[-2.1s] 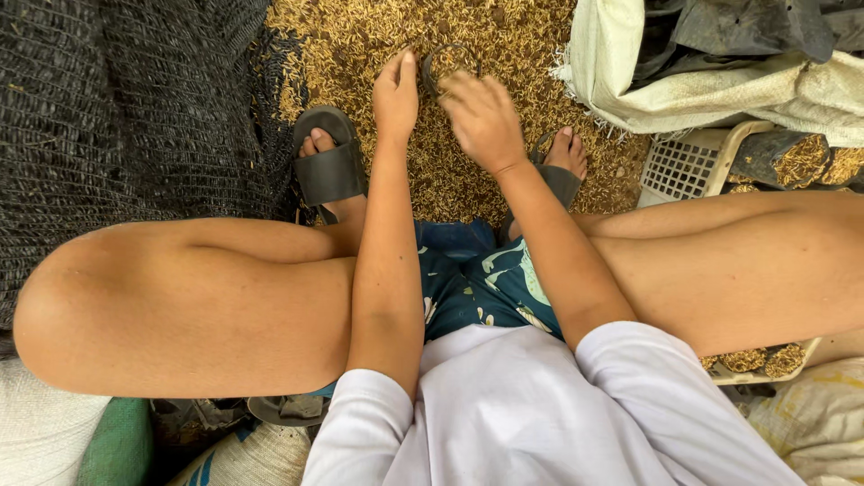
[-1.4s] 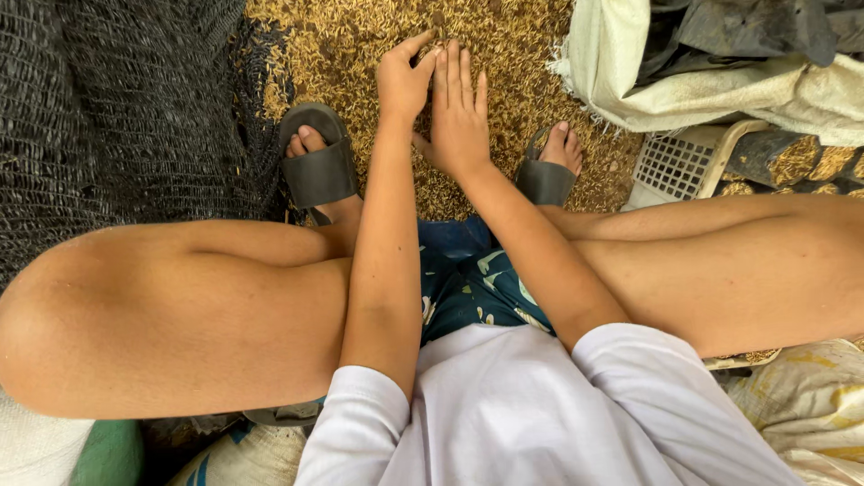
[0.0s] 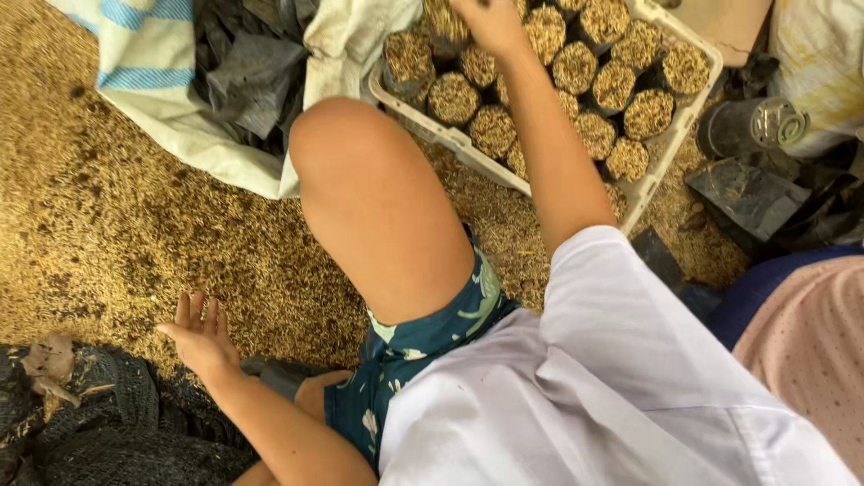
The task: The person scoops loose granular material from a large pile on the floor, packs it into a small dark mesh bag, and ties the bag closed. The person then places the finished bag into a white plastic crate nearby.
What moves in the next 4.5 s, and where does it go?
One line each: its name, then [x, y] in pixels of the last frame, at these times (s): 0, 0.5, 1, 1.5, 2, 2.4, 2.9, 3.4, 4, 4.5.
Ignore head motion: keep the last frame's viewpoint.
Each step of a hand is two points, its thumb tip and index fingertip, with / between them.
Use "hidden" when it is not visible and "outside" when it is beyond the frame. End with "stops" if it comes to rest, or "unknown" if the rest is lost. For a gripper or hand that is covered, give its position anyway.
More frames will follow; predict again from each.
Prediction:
small dark planting bag: [445, 19] [468, 34] [451, 35] [455, 13] [455, 13] [455, 13] hidden hidden hidden hidden
small dark planting bag: hidden hidden hidden hidden hidden hidden hidden [280, 144] [262, 210] [243, 234]
left hand: [156, 324]/[183, 295] [213, 310]/[232, 295] [235, 310]/[246, 300] [237, 307]/[241, 301] [240, 293]/[233, 286] [249, 289]/[240, 285] [253, 282]/[247, 276] [259, 191]/[195, 201] [238, 239]/[253, 226] [230, 259]/[246, 243]
right hand: outside [466, 29]/[480, 33] [454, 22]/[485, 5] outside outside [288, 20]/[272, 0] unknown

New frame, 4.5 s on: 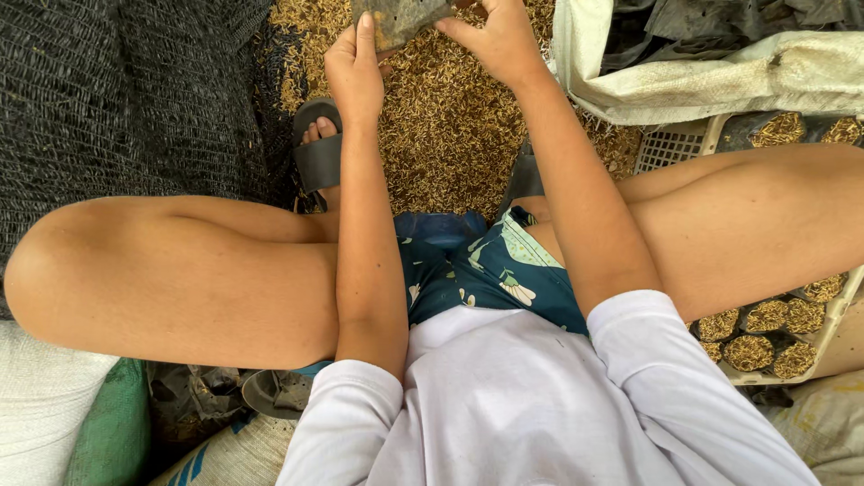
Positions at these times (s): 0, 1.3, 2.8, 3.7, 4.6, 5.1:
small dark planting bag: [402, 19] [408, 34] [459, 66] [389, 65] [394, 66] [351, 29]
left hand: [360, 20]/[383, 25] [362, 28]/[375, 11] [454, 70]/[453, 67] [369, 79]/[359, 36] [386, 80]/[364, 38] [353, 56]/[317, 4]
right hand: [439, 28]/outside [442, 34]/[426, 30] [493, 104]/[511, 87] [423, 175]/[407, 123] [438, 83]/[463, 39] [443, 110]/[410, 97]

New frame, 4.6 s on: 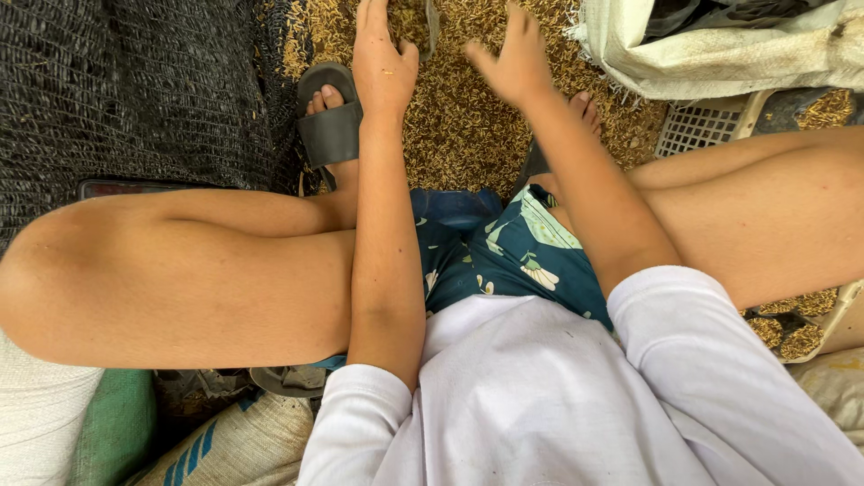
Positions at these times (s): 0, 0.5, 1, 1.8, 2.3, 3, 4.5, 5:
small dark planting bag: [412, 24] outside outside [471, 20] [461, 23] [465, 16] [459, 35] [456, 41]
left hand: [402, 40]/outside [368, 11]/outside [379, 15]/outside [458, 51]/outside [448, 55]/outside [444, 44]/[444, 0] [460, 16]/outside [432, 23]/[429, 2]
right hand: [461, 47]/outside [459, 77]/[424, 61] unknown

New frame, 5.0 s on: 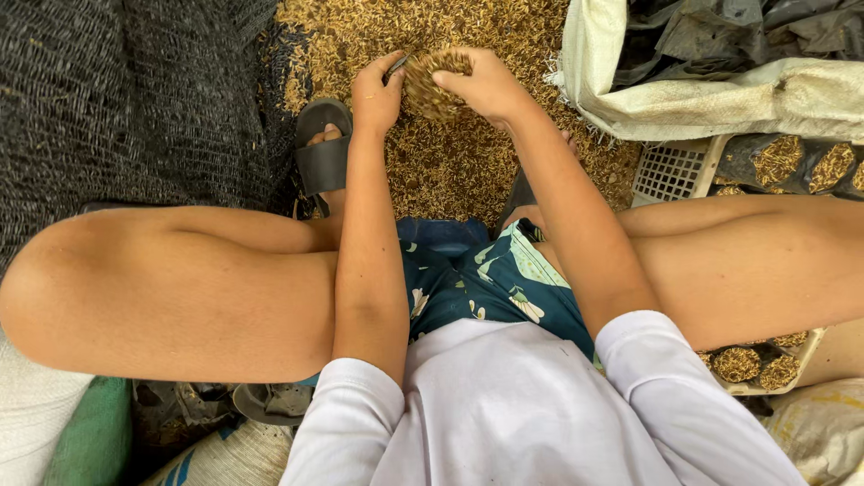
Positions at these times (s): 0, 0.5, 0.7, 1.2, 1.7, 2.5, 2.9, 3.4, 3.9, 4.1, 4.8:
small dark planting bag: [424, 84] [422, 76] [422, 74] [414, 71] [375, 97] [382, 91] [397, 82] [400, 93] [390, 85] [401, 90] [400, 77]
left hand: [401, 67]/[399, 49] [400, 65]/[395, 76] [399, 64]/[395, 57] [399, 59]/[409, 48] [360, 79]/[364, 97] [394, 109]/[399, 132] [399, 116]/[399, 130] [393, 81]/[380, 56] [397, 64]/[400, 56] [403, 66]/[405, 57] [386, 67]/[376, 50]
right hand: [439, 79]/[438, 65] [443, 73]/[435, 49] [439, 78]/[443, 42] [411, 151]/[405, 75] [402, 147]/[383, 86] [395, 112]/[396, 105] [403, 114]/[399, 109] [403, 118]/[427, 96] [365, 139]/[390, 76] [383, 145]/[396, 70] [411, 94]/[423, 61]

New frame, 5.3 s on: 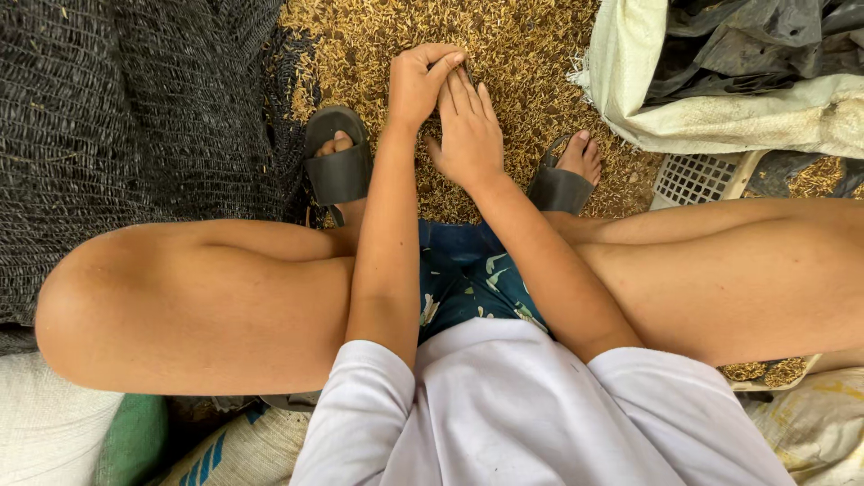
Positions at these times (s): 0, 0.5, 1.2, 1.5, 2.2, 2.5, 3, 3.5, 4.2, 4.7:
left hand: [458, 56]/[460, 50] [434, 58]/[434, 40] [410, 62]/[409, 51] [414, 135]/[386, 140] [479, 140]/[478, 136] [458, 111]/[460, 103] [421, 67]/[413, 48] [377, 5]/outside outside [435, 30]/[422, 22]
right hand: [432, 140]/[448, 74] [476, 75]/[480, 44] [471, 78]/[469, 74] [489, 65]/[495, 51] [473, 114]/[487, 125] [476, 71]/[481, 61] [489, 64]/[496, 38] [550, 13]/outside outside [482, 27]/outside

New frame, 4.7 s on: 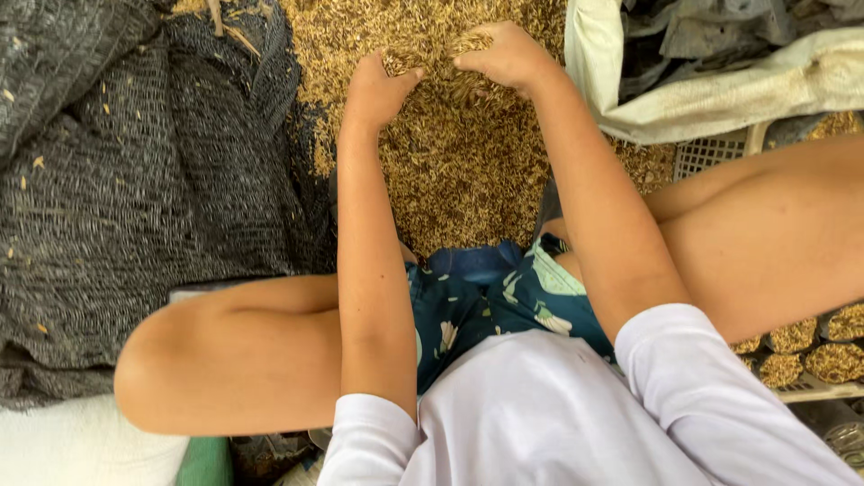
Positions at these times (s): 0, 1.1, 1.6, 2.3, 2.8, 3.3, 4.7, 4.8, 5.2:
small dark planting bag: hidden [431, 111] [440, 105] [426, 108] [430, 105] [435, 104] [435, 130] [432, 141] [435, 118]
left hand: [415, 72]/[404, 69] [400, 84]/[407, 83] [427, 99]/[424, 81] [426, 94]/[423, 88] [396, 79]/[405, 83] [416, 95]/[403, 59] [415, 115]/[418, 132] [402, 114]/[412, 135] [424, 130]/[420, 145]
right hand: [455, 56]/[469, 27] [447, 82]/[439, 75] [445, 74]/[441, 68] [438, 82]/[433, 79] [444, 86]/[444, 66] [482, 25]/[491, 6] [436, 174]/[429, 115] [438, 163]/[428, 131] [447, 124]/[450, 120]

